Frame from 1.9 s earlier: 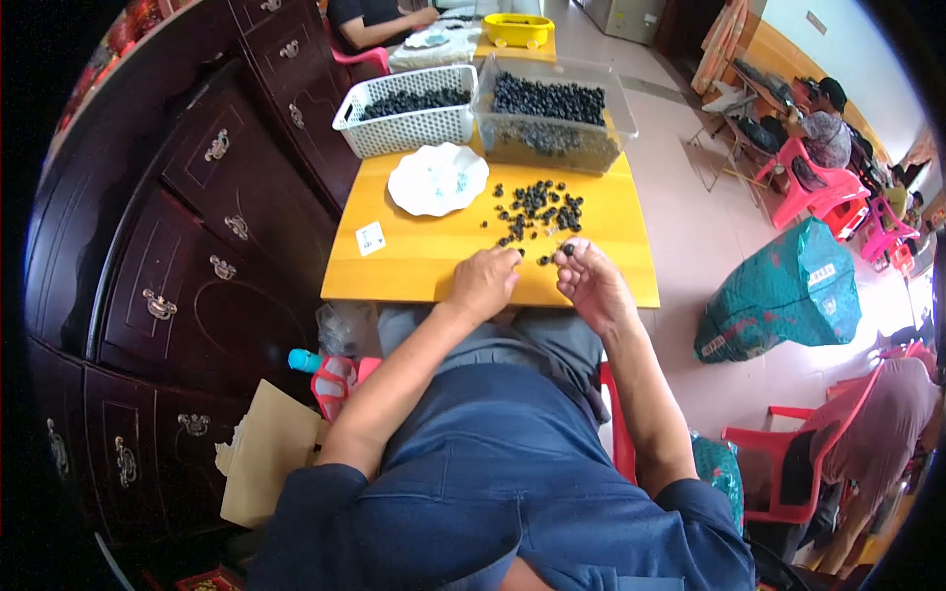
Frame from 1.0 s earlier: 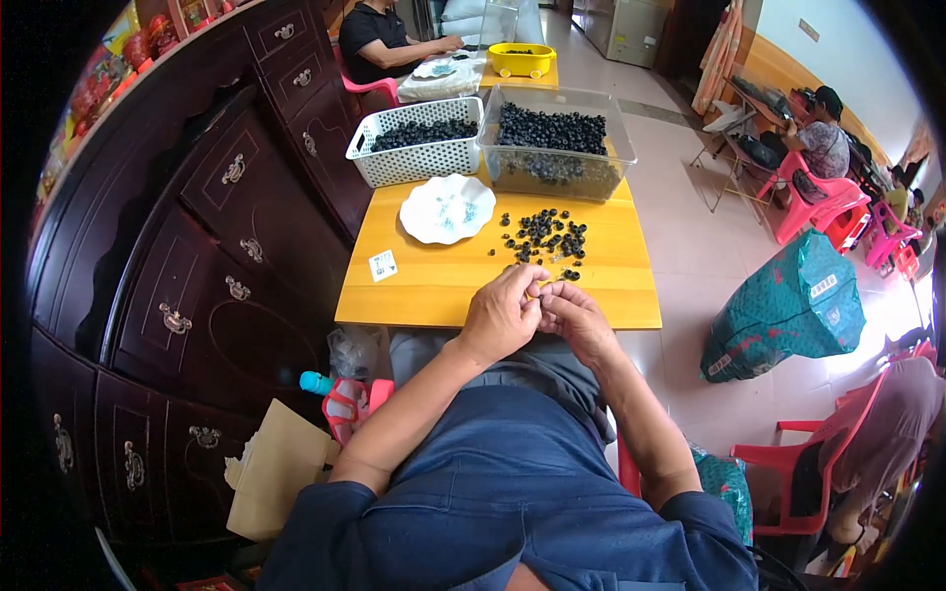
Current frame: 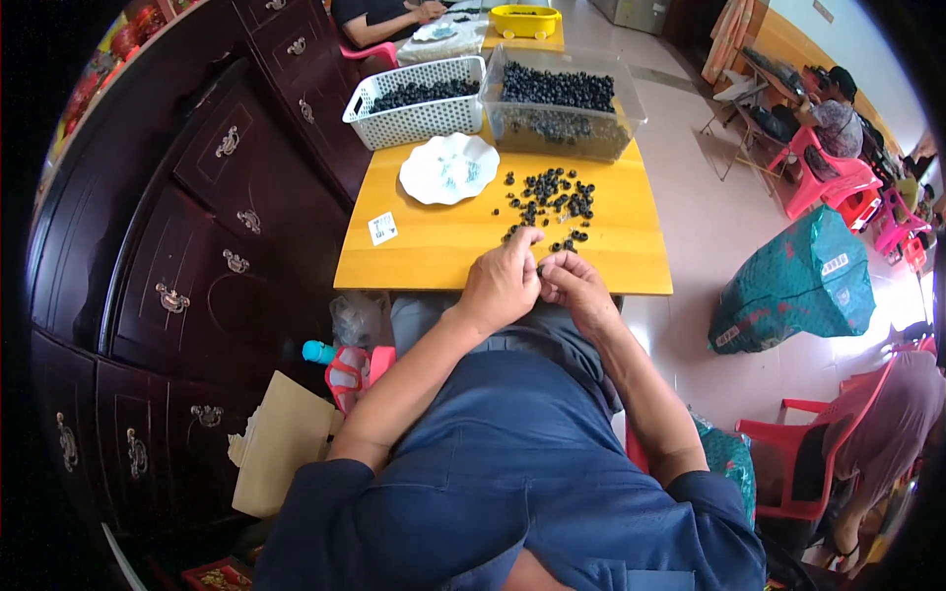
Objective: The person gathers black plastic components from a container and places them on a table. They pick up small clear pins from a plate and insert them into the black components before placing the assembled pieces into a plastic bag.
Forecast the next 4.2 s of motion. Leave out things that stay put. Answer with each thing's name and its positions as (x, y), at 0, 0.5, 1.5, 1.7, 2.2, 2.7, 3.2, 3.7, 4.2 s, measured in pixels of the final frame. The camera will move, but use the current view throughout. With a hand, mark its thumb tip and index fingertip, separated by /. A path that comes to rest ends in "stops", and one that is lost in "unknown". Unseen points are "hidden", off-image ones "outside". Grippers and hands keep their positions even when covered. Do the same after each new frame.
left hand: (531, 265)/(536, 240) (527, 270)/(532, 244) (439, 260)/(423, 237) (454, 264)/(435, 236) (518, 260)/(496, 220) (478, 264)/(481, 249) (485, 258)/(482, 254) (524, 225)/(521, 222) (530, 275)/(529, 267)

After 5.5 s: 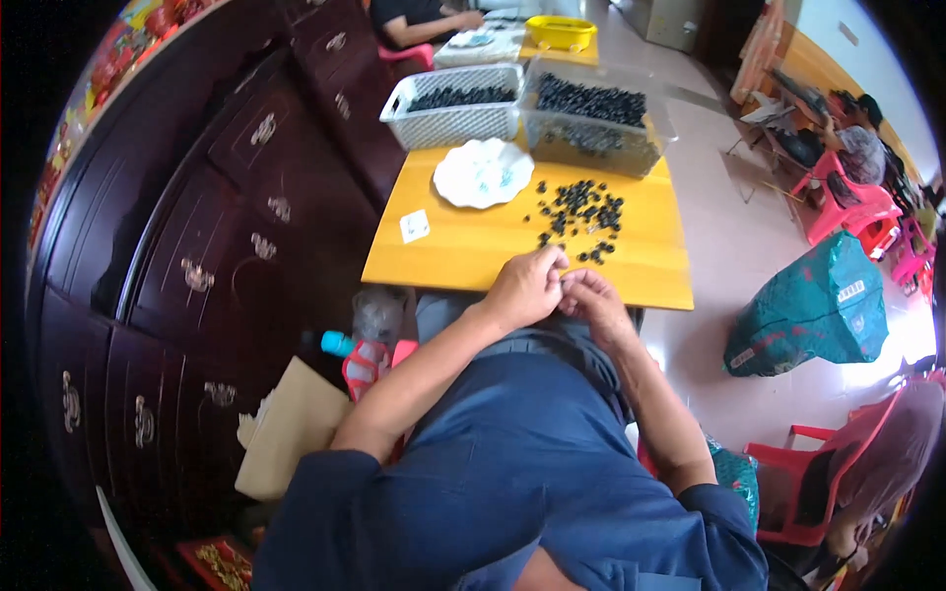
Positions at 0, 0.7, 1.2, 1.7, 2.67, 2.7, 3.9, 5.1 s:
small black plastic ring component: hidden (571, 281) (567, 281) (577, 273) (582, 269) (582, 269) (579, 270) (590, 260)
left hand: (560, 274)/(560, 265) (559, 275)/(563, 256) (553, 276)/(558, 253) (543, 230)/(551, 209) (554, 240)/(561, 234) (555, 241)/(561, 235) (577, 253)/(579, 249) (589, 238)/(586, 238)
right hand: (569, 282)/(564, 282) (577, 280)/(573, 278) (577, 277)/(575, 276) (585, 271)/(583, 271) (589, 267)/(587, 266) (589, 267)/(587, 266) (588, 269)/(585, 268) (595, 258)/(593, 261)

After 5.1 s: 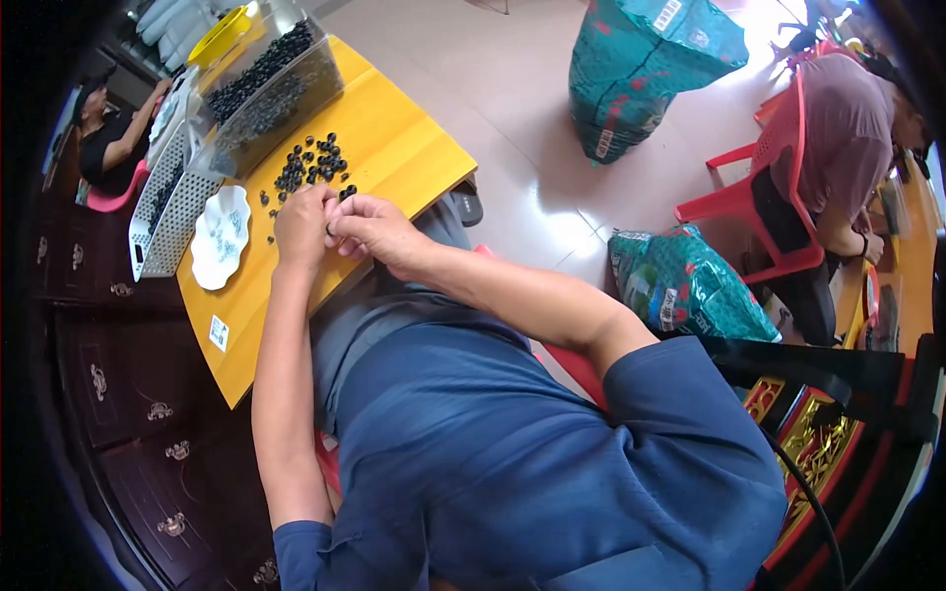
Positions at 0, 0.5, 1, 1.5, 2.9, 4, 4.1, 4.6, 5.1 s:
small black plastic ring component: (330, 229) (331, 230) (332, 232) (351, 204) (354, 209) (335, 234) (336, 237) (338, 262) (331, 233)
left hand: (329, 201)/(329, 202) (303, 224)/(302, 222) (306, 247)/(304, 246) (306, 223)/(304, 226) (312, 203)/(312, 199) (329, 240)/(323, 238) (331, 246)/(324, 243) (339, 276)/(332, 258) (309, 253)/(308, 241)
right hand: (331, 224)/(334, 226) (328, 226)/(327, 228) (338, 224)/(335, 222) (358, 195)/(355, 196) (362, 207)/(357, 200) (343, 227)/(339, 225) (345, 232)/(342, 229) (346, 258)/(346, 256) (339, 227)/(332, 226)

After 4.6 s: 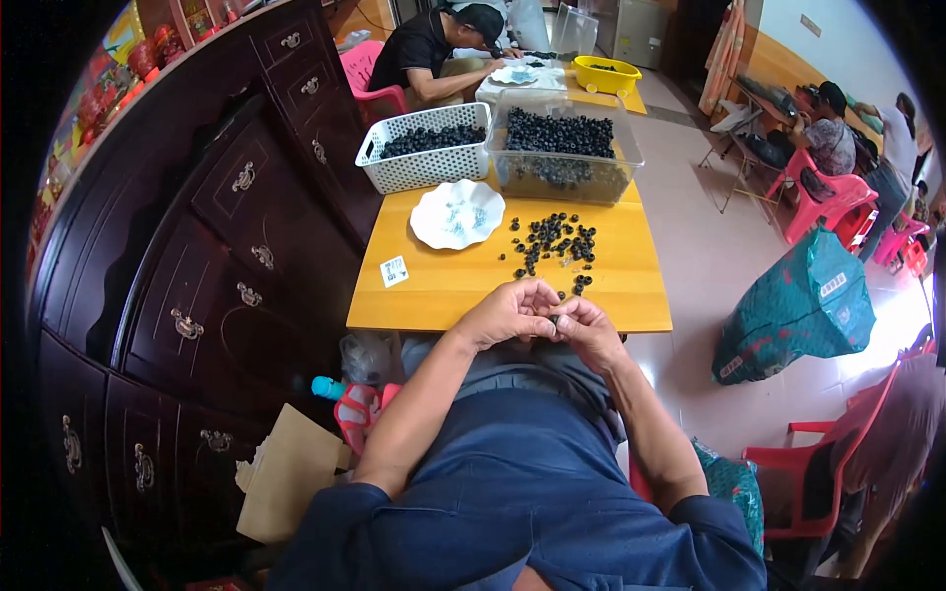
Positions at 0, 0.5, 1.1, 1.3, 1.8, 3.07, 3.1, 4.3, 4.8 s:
small black plastic ring component: (554, 319) (565, 298) (578, 288) (574, 289) (588, 282) (593, 283) (593, 284) (567, 293) (564, 295)
left hand: (554, 329)/(555, 314) (539, 295)/(541, 286) (539, 277)/(539, 273) (537, 277)/(536, 278) (551, 277)/(555, 276) (568, 268)/(568, 265) (570, 270)/(569, 268) (556, 294)/(558, 290) (559, 295)/(560, 291)
right hand: (557, 321)/(560, 320) (576, 299)/(568, 294) (587, 289)/(583, 285) (583, 291)/(579, 286) (595, 286)/(592, 281) (603, 285)/(594, 278) (602, 285)/(594, 278) (576, 294)/(571, 289) (573, 295)/(568, 290)

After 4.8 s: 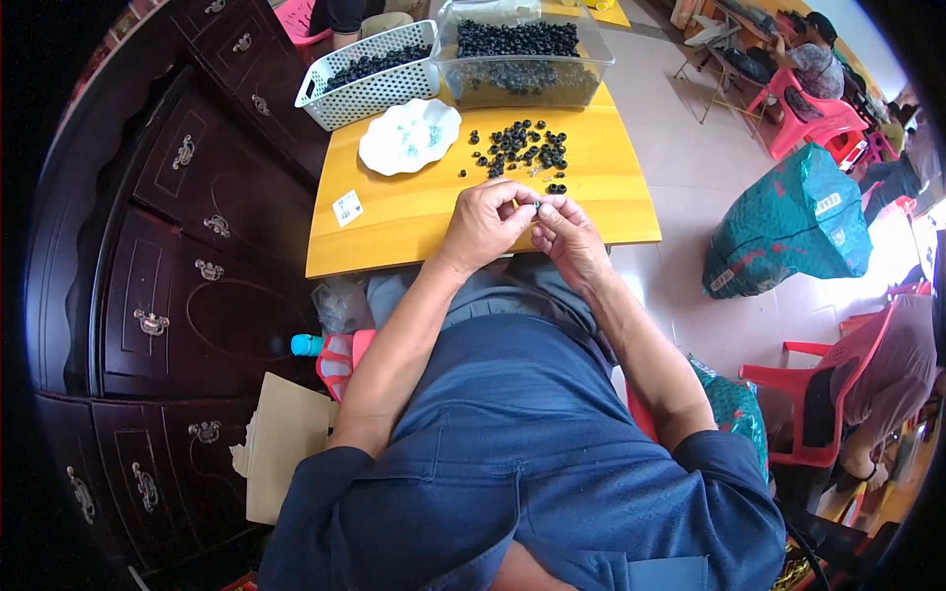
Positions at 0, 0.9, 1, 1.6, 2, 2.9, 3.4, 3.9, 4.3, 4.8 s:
left hand: (531, 207)/(531, 203) (522, 210)/(523, 206) (518, 211)/(518, 208) (524, 213)/(526, 205) (525, 215)/(524, 207) (523, 217)/(515, 216) (526, 205)/(522, 206) (527, 200)/(528, 194) (511, 199)/(508, 197) (493, 213)/(491, 204)

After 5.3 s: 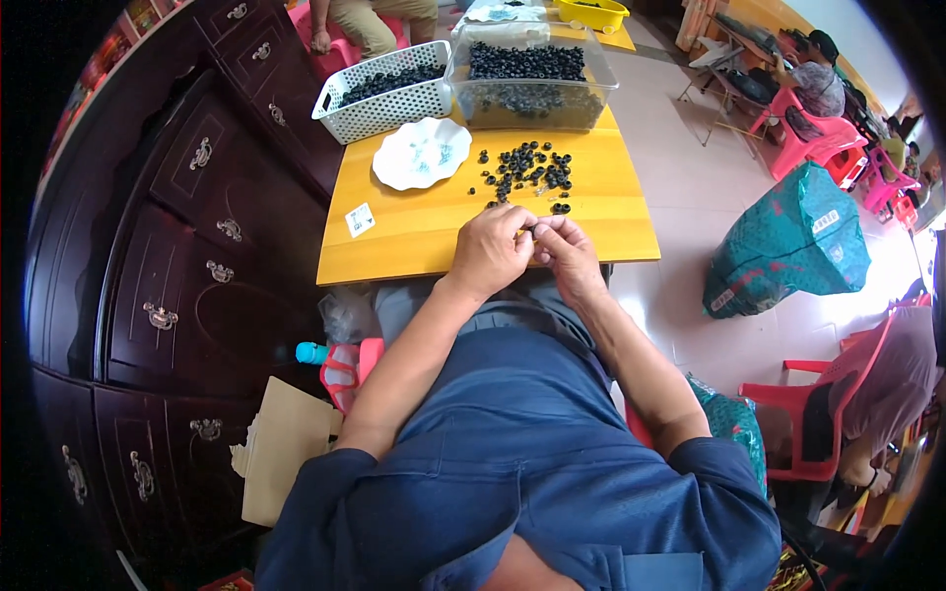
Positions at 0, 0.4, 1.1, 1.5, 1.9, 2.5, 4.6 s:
small black plastic ring component: (531, 230) (532, 227) (535, 221) (540, 220) (533, 210) (509, 207) hidden
left hand: (528, 231)/(529, 224) (530, 232)/(527, 230) (533, 230)/(537, 213) (537, 227)/(537, 216) (536, 217)/(531, 192) (505, 214)/(507, 193) (263, 145)/(267, 146)
right hand: (538, 228)/(537, 226) (539, 231)/(539, 231) (544, 222)/(542, 214) (552, 219)/(547, 214) (549, 207)/(548, 207) (519, 199)/(522, 200) (537, 135)/(544, 131)

